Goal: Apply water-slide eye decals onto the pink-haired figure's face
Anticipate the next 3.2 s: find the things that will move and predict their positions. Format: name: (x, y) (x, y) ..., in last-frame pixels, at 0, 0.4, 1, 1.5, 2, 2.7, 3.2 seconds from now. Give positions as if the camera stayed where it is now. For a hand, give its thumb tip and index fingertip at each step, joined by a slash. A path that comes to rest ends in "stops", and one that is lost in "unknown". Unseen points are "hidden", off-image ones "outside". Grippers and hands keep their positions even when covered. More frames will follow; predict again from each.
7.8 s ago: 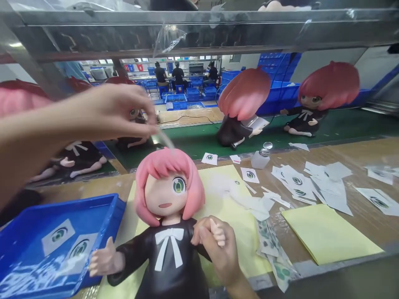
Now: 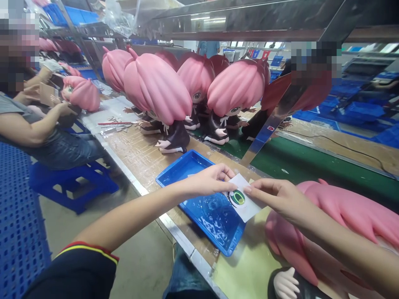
pink-haired figure in black dress: (330, 270) (330, 270) (330, 270) outside outside outside outside
green eye decal on white paper: (240, 199) (245, 199) (275, 203) outside outside outside outside
left hand: (239, 189)/(234, 179) (241, 191)/(235, 181) (240, 205)/(237, 198) outside outside outside outside
right hand: (242, 190)/(246, 197) (244, 194)/(249, 199) (283, 194)/(278, 205) outside outside outside outside

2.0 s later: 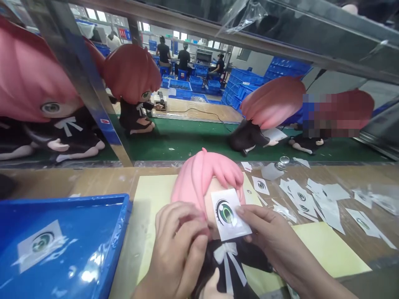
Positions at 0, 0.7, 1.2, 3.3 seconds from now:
pink-haired figure in black dress: (219, 243) (224, 235) (224, 236) (203, 272)
green eye decal on white paper: (229, 214) (224, 206) (223, 207) (188, 229)
left hand: (197, 236)/(209, 230) (219, 214)/(216, 190) (220, 210)/(216, 183) (112, 281)/(146, 261)
right hand: (236, 207)/(229, 212) (233, 199)/(232, 213) (232, 202)/(234, 217) unknown

